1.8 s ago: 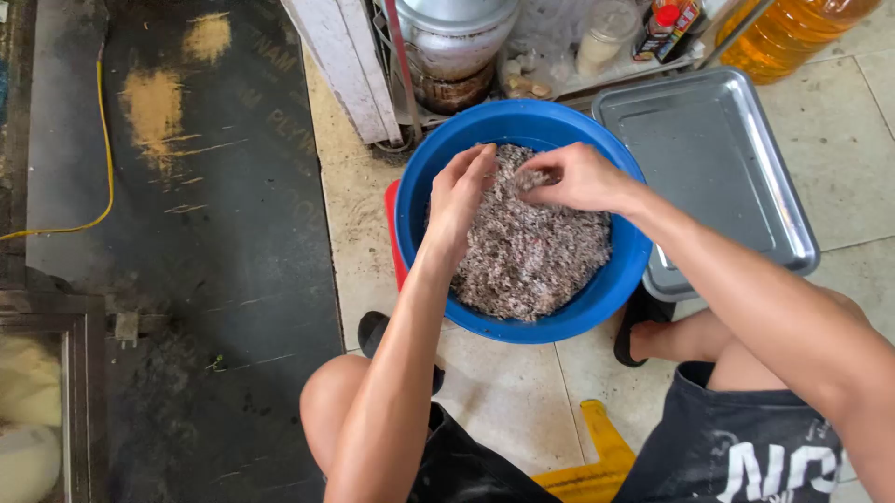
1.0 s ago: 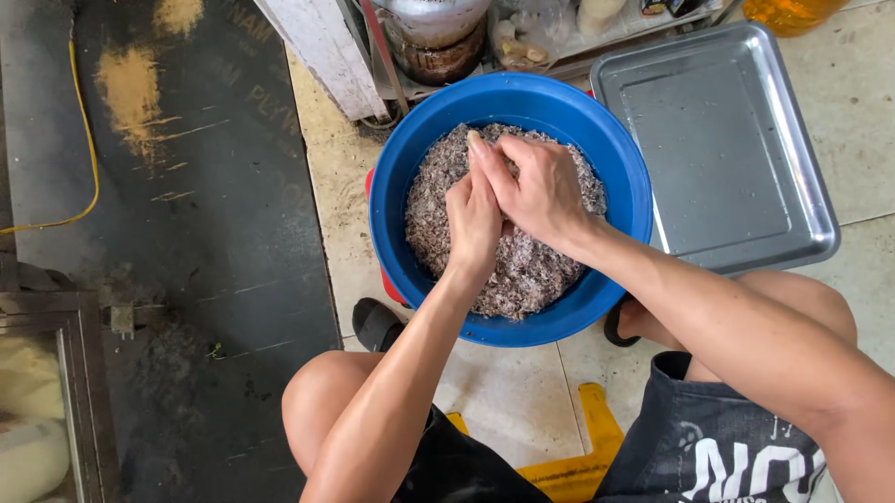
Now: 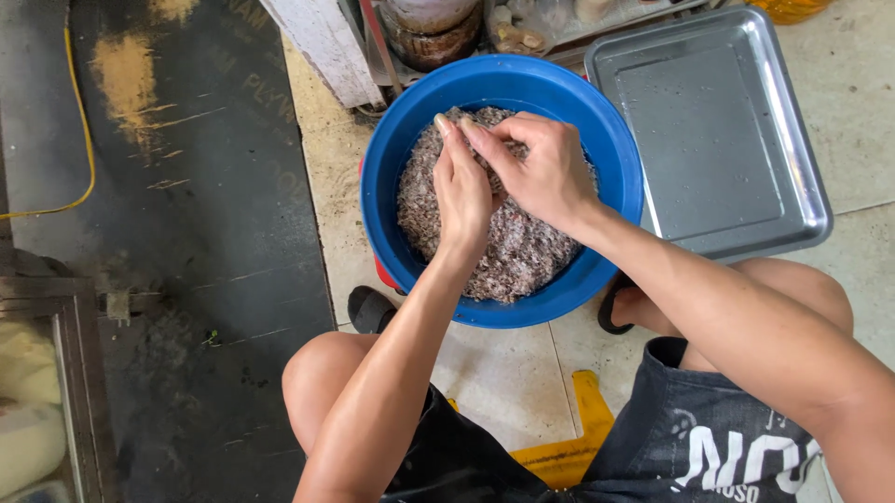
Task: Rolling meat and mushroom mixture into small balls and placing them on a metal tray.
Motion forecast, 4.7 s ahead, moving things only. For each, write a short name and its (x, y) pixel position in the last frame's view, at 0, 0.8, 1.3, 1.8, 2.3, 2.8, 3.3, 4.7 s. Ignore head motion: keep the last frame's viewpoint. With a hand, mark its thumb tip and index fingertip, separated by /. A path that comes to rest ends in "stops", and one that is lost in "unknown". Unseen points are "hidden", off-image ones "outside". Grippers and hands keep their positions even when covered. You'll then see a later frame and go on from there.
meat and mushroom ball: hidden (528, 131) (534, 148) (534, 135) (535, 121) (540, 146) (512, 155) (530, 137)
meat and mushroom ball: hidden (461, 146) (470, 144) (476, 163) (446, 139) (456, 140) (449, 140) (487, 174)
left hand: (441, 120)/(493, 140) (430, 109)/(461, 134) (447, 114)/(478, 128) (449, 110)/(489, 143) (423, 109)/(456, 118) (438, 108)/(468, 118) (431, 106)/(463, 118) (524, 167)/(521, 163)
right hand: (469, 135)/(480, 139) (542, 89)/(520, 112) (517, 107)/(500, 121) (483, 148)/(482, 134) (531, 91)/(519, 85) (524, 101)/(514, 105) (529, 129)/(509, 140) (547, 119)/(521, 110)

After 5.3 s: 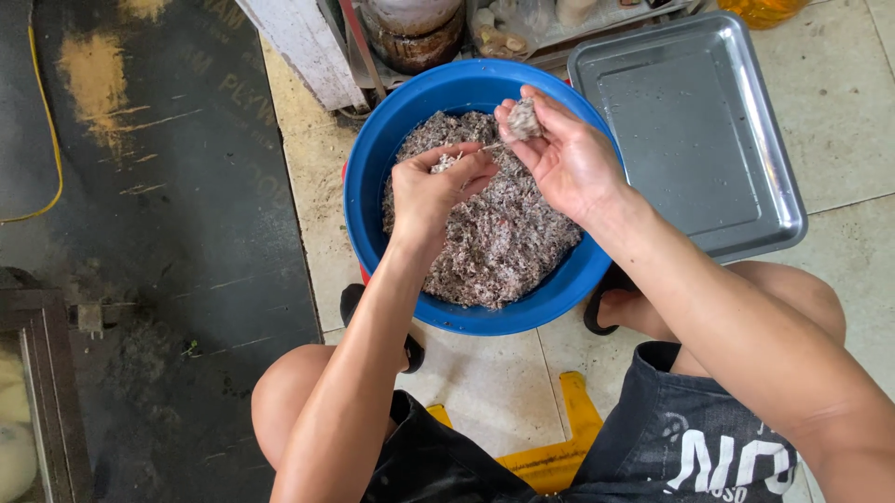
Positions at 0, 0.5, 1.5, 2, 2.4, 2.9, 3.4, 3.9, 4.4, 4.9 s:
meat and mushroom ball: (524, 119) (545, 149) (646, 109) (594, 54) (599, 47) stops
meat and mushroom ball: (446, 163) (441, 153) (455, 43) outside (471, 43) (511, 132) (507, 120) (511, 133) (515, 146) (511, 162)
left hand: (476, 152)/(479, 146) (452, 124)/(464, 122) (484, 55)/(477, 66) (475, 59)/(467, 65) (476, 58)/(482, 63) (431, 52)/(475, 68) (375, 52)/(427, 70) (396, 55)/(436, 70) (410, 55)/(444, 73) (418, 51)/(449, 70)
right hand: (543, 97)/(525, 89) (529, 96)/(534, 131) (650, 60)/(644, 92) (599, 38)/(598, 27) (635, 26)/(635, 6) (530, 86)/(511, 118) (528, 75)/(514, 105) (491, 138)/(489, 125) (521, 109)/(514, 114) (520, 114)/(513, 141)

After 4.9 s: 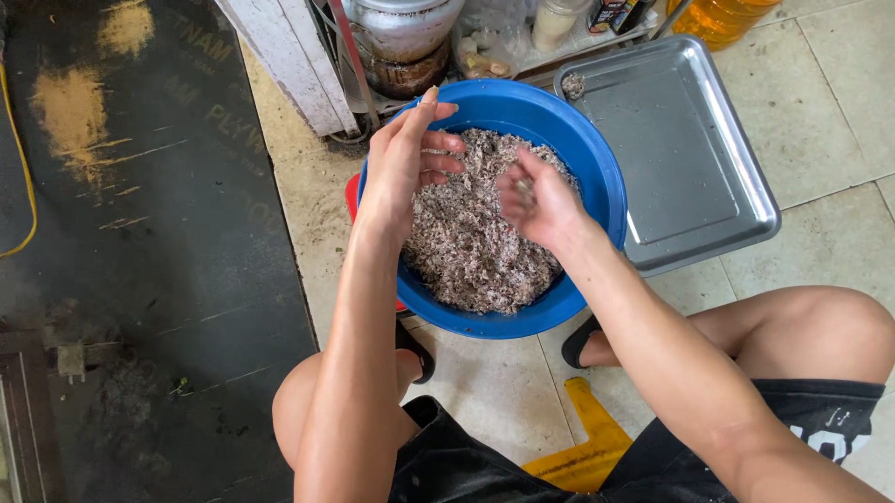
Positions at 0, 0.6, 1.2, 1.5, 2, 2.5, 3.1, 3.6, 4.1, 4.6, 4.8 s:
meat and mushroom ball: (522, 191) (531, 181) (573, 102) (587, 76) (589, 78) stops
left hand: (429, 94)/(452, 109) (430, 92)/(453, 108) (445, 81)/(465, 101) (449, 77)/(469, 97) (410, 72)/(437, 95) (369, 82)/(399, 96) (370, 76)/(395, 88) (382, 196)/(375, 179) (472, 123)/(476, 161) (464, 138)/(492, 158) (460, 150)/(497, 167)
right hand: (514, 146)/(510, 171) (521, 142)/(526, 165) (599, 51)/(597, 68) (582, 70)/(589, 58) (537, 73)/(531, 67) (410, 192)/(433, 156) (417, 221)/(407, 195) (461, 169)/(452, 150) (509, 229)/(495, 157) (498, 149)/(492, 138) (468, 165)/(486, 167)

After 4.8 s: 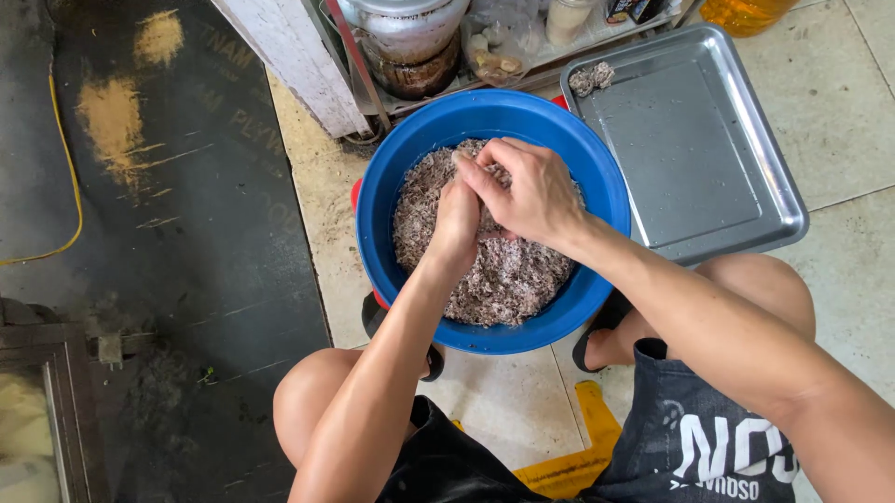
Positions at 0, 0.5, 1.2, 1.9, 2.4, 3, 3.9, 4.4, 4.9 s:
meat and mushroom ball: hidden hidden (538, 169) (514, 192) (495, 186) (502, 189) (632, 123) (614, 67) (615, 62)
left hand: (458, 151)/(498, 168) (471, 156)/(501, 174) (444, 139)/(480, 158) (413, 116)/(451, 142) (392, 108)/(440, 128) (399, 109)/(446, 133) (423, 96)/(462, 123) (443, 97)/(476, 121) (411, 122)/(433, 116)
right hand: (459, 168)/(482, 169) (465, 156)/(493, 174) (526, 129)/(521, 144) (509, 151)/(510, 173) (512, 165)/(491, 168) (522, 155)/(497, 161) (632, 82)/(628, 110) (609, 69)/(618, 52) (519, 207)/(491, 183)

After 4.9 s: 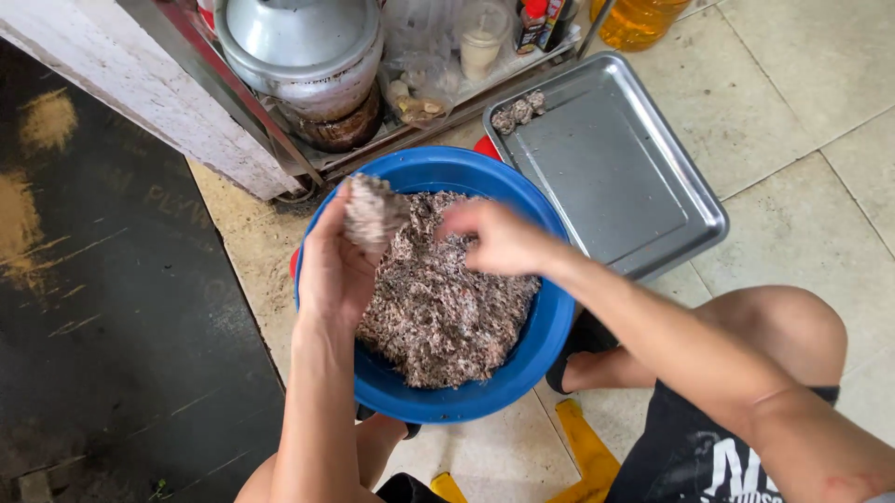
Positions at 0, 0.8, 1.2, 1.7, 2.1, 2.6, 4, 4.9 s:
meat and mushroom ball: hidden hidden (421, 219) (468, 216) (466, 217) (463, 219) (491, 201) (557, 82)
left hand: (339, 195)/(362, 183) (354, 211)/(419, 222) (379, 202)/(421, 223) (342, 194)/(402, 214) (336, 190)/(394, 208) (329, 186)/(387, 201) (335, 178)/(388, 192) (359, 165)/(404, 184)
right hand: (467, 256)/(434, 237) (373, 229)/(399, 234) (373, 218)/(399, 217) (470, 172)/(468, 205) (457, 186)/(459, 212) (458, 185)/(445, 208) (484, 161)/(484, 188) (549, 93)/(553, 67)

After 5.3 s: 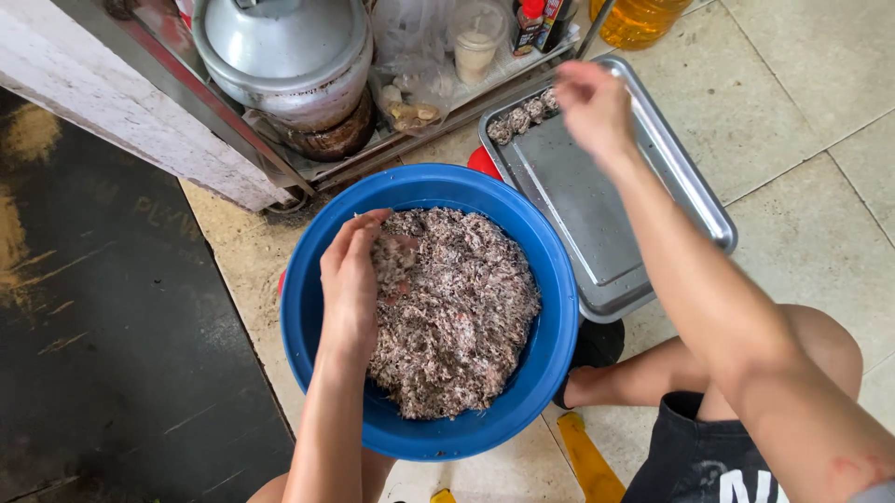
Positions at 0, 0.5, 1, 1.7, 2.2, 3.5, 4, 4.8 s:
meat and mushroom ball: hidden hidden hidden (389, 259) (445, 264) (418, 274) (498, 197) (567, 94)
left hand: (363, 221)/(389, 214) (313, 237)/(368, 225) (325, 237)/(388, 255) (338, 238)/(386, 267) (314, 231)/(362, 256) (309, 229)/(362, 246) (319, 220)/(371, 238) (356, 211)/(395, 238)
right hand: (561, 91)/(560, 68) (367, 273)/(371, 255) (343, 259)/(369, 266) (343, 260)/(370, 255) (435, 208)/(445, 244) (424, 227)/(401, 256) (504, 162)/(483, 177) (562, 88)/(566, 81)

